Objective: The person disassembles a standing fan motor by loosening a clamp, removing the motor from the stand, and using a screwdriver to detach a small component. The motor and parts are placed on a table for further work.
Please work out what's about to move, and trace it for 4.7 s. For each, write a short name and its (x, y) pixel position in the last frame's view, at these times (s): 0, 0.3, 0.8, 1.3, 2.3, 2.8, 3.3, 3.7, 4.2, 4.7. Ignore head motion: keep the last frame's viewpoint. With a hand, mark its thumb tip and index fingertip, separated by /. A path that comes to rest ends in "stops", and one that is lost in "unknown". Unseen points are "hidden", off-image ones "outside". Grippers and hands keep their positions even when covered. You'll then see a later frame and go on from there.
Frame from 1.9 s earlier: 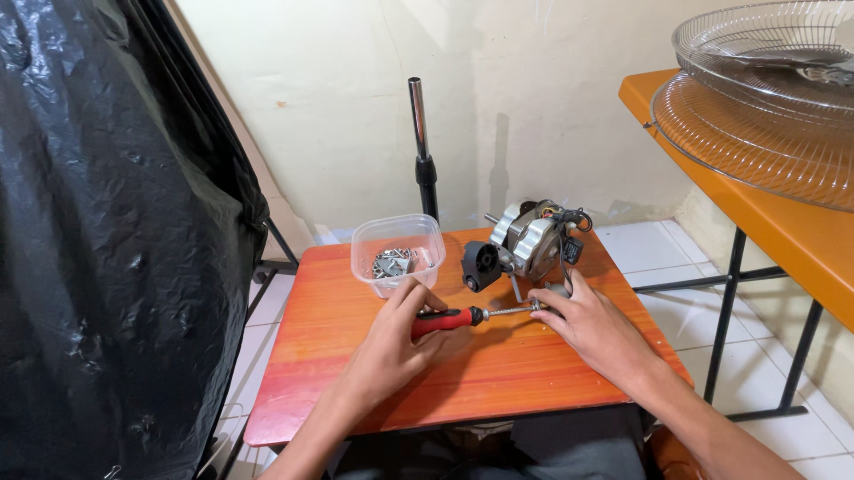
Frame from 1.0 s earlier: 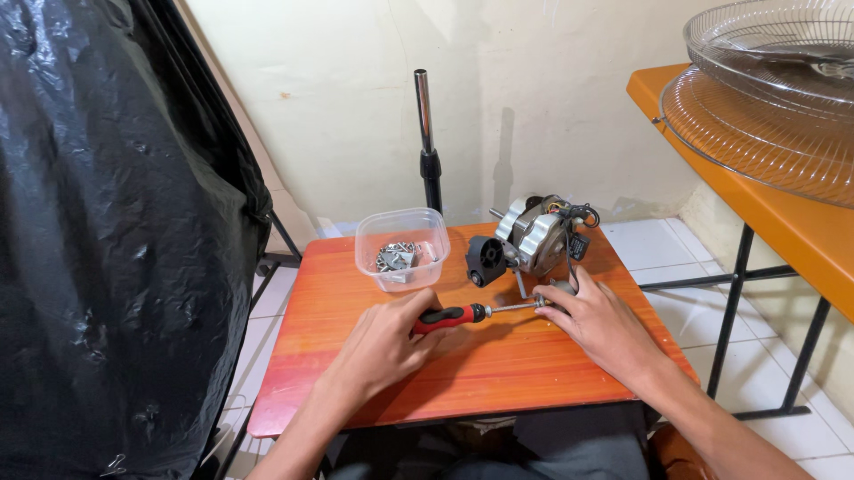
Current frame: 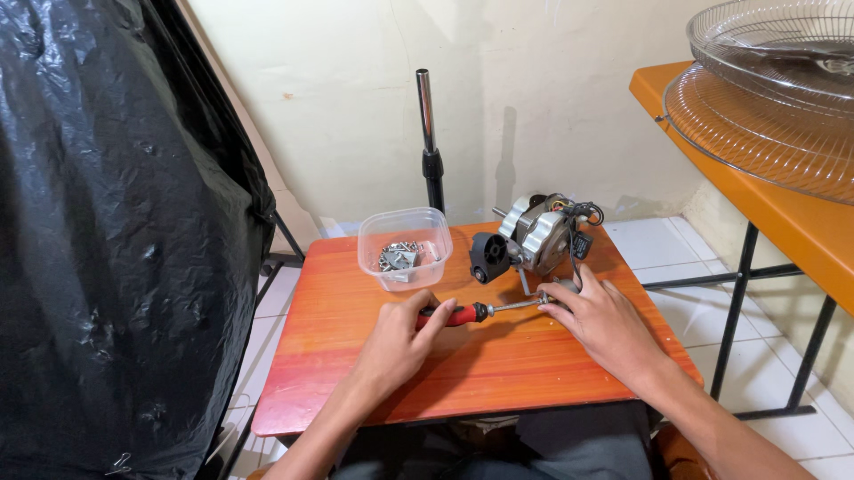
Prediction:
red and black screwdriver: (467, 313) (466, 310) (466, 319) (466, 314) (466, 308) (467, 315) (452, 310) (470, 314) (443, 316) (443, 316)
small metal screw: (539, 300) (538, 301) (539, 300) (539, 301) (537, 302) (538, 302) (540, 300) (540, 300) (530, 306) (520, 311)
left hand: (448, 310)/(436, 319) (454, 322)/(437, 305) (460, 321)/(445, 329) (453, 322)/(432, 329) (447, 325)/(436, 304) (455, 325)/(452, 309) (437, 324)/(437, 304) (471, 335)/(469, 308) (545, 296)/(523, 306) (519, 311)/(515, 301)

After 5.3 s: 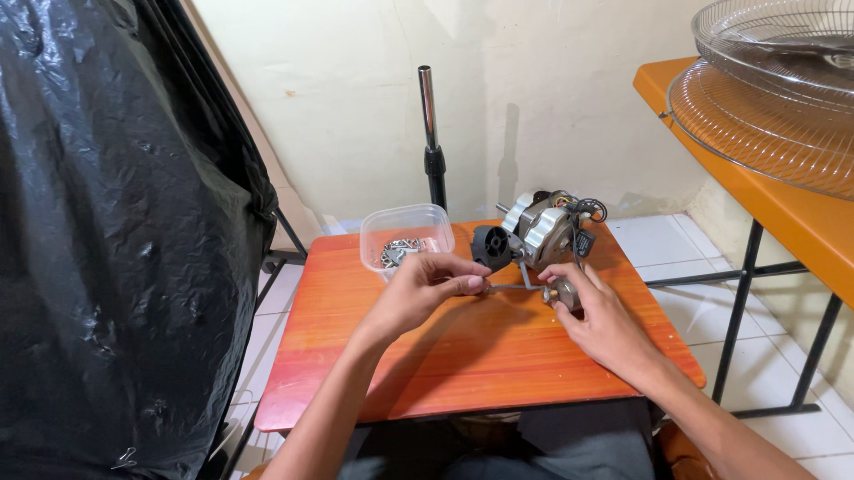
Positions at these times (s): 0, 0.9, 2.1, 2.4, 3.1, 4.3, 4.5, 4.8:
red and black screwdriver: (486, 287) (455, 281) stops
small round oscillation motor: (563, 293) (569, 294) (580, 273) (577, 268) (574, 274) stops
small metal screw: (486, 280) hidden (452, 303) stops
left hand: (477, 281)/(485, 274) (498, 296)/(496, 279) (556, 295)/(546, 273) (560, 300)/(540, 276) (552, 289)/(548, 266) (545, 284)/(549, 269) (554, 281)/(547, 254) (555, 281)/(545, 264)
right hand: (556, 305)/(545, 276) (554, 301)/(580, 262) (568, 283)/(563, 262) (569, 273)/(563, 250) (568, 288)/(555, 260) (566, 295)/(559, 255) stops

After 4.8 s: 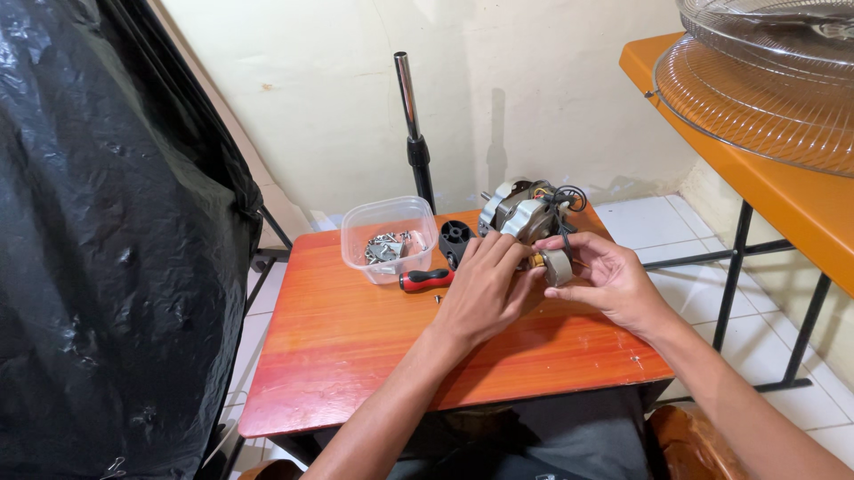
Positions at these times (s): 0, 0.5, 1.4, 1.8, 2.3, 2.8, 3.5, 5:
left hand: (542, 273)/(531, 256) (541, 279)/(533, 261) (538, 281)/(535, 261) (529, 279)/(529, 251) (523, 265)/(516, 253) (527, 265)/(523, 247) (532, 272)/(529, 251) (536, 285)/(529, 274)
right hand: (556, 292)/(549, 247) (560, 272)/(546, 253) (580, 240)/(553, 263) (556, 271)/(546, 260) (540, 273)/(545, 250) (558, 263)/(539, 241) (552, 266)/(541, 243) (565, 265)/(564, 231)

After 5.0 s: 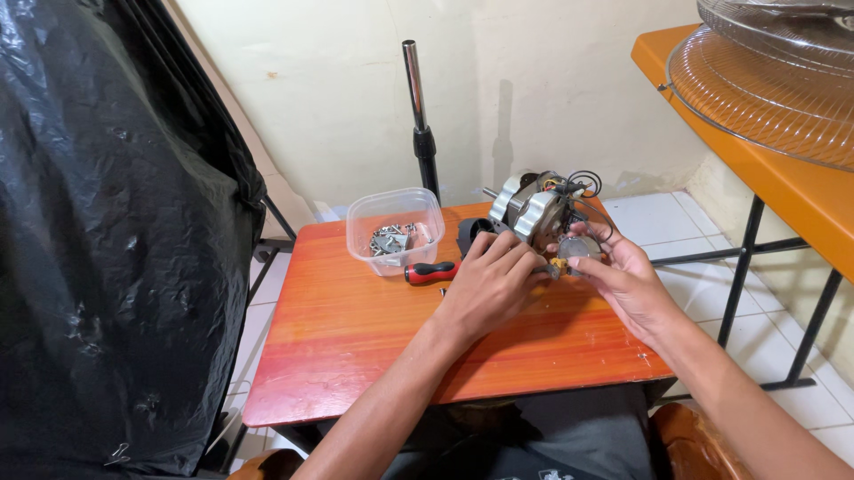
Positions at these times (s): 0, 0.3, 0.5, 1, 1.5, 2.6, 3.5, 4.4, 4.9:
small round oscillation motor: (578, 251) (574, 253) (569, 255) (562, 258) (570, 263) (570, 251) (574, 256) (573, 260) (576, 248)
left hand: (545, 281)/(538, 270) (543, 283)/(536, 268) (537, 289)/(536, 270) (537, 291)/(536, 269) (540, 264)/(536, 250) (538, 275)/(535, 250) (499, 259)/(485, 222) (505, 257)/(494, 213) (433, 232)/(438, 207)
right hand: (574, 262)/(573, 227) (568, 258)/(562, 231) (566, 259)/(556, 239) (558, 260)/(557, 275) (591, 238)/(573, 279) (562, 273)/(594, 228) (563, 276)/(592, 218) (562, 283)/(573, 221) (564, 269)/(580, 212)

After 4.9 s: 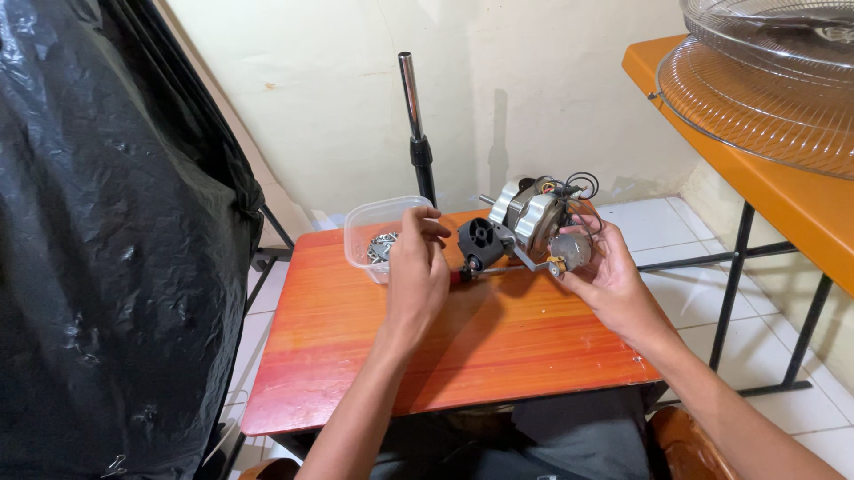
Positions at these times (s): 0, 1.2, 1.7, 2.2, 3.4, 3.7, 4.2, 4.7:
small round oscillation motor: (570, 251) (569, 261) (566, 259) (562, 262) (566, 264) (567, 258) (586, 260) (580, 268)
left hand: (428, 236)/(433, 211) (451, 291)/(453, 284) (449, 293)/(454, 284) (449, 291)/(452, 283) (459, 292)/(466, 278) (524, 284)/(531, 270) (543, 281)/(538, 272) (542, 285)/(542, 275)
right hand: (558, 272)/(574, 216) (554, 280)/(564, 226) (558, 282)/(555, 240) (568, 273)/(550, 248) (564, 265)/(553, 257) (566, 260)/(552, 250) (577, 272)/(577, 230) (574, 275)/(559, 248)

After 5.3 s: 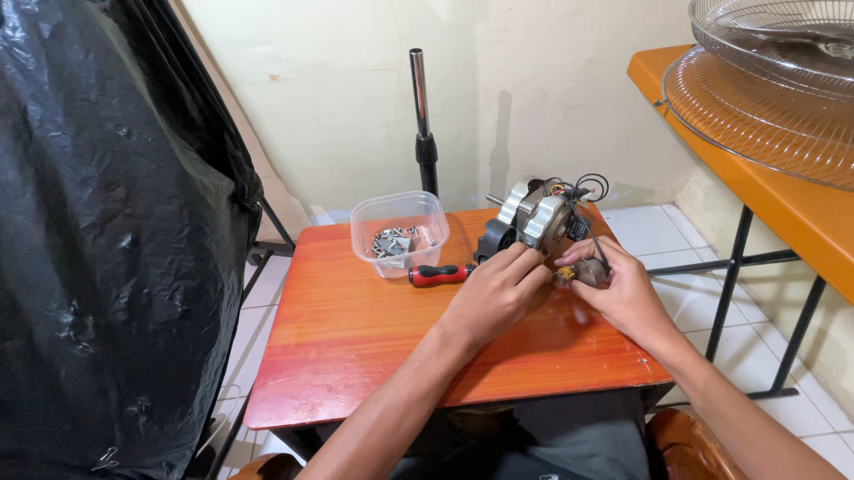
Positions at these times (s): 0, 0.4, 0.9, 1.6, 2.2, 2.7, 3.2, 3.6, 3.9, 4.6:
small round oscillation motor: (588, 272) (587, 267) (585, 276) (563, 279) (581, 266) (589, 253) (569, 260) (569, 277) (568, 280) (580, 274)
left hand: (547, 287)/(543, 277) (547, 290)/(540, 278) (545, 288)/(537, 279) (537, 292)/(538, 276) (546, 288)/(536, 272) (535, 274)/(536, 264) (550, 279)/(543, 260) (547, 277)/(541, 263) (546, 279)/(538, 266) (541, 271)/(540, 266)
right hand: (567, 284)/(569, 260) (569, 278)/(598, 252) (573, 283)/(576, 262) (549, 304)/(554, 275) (567, 273)/(580, 254) (583, 264)/(596, 241) (581, 268)/(570, 246) (588, 270)/(560, 259) (574, 277)/(555, 264) (575, 279)/(562, 263)

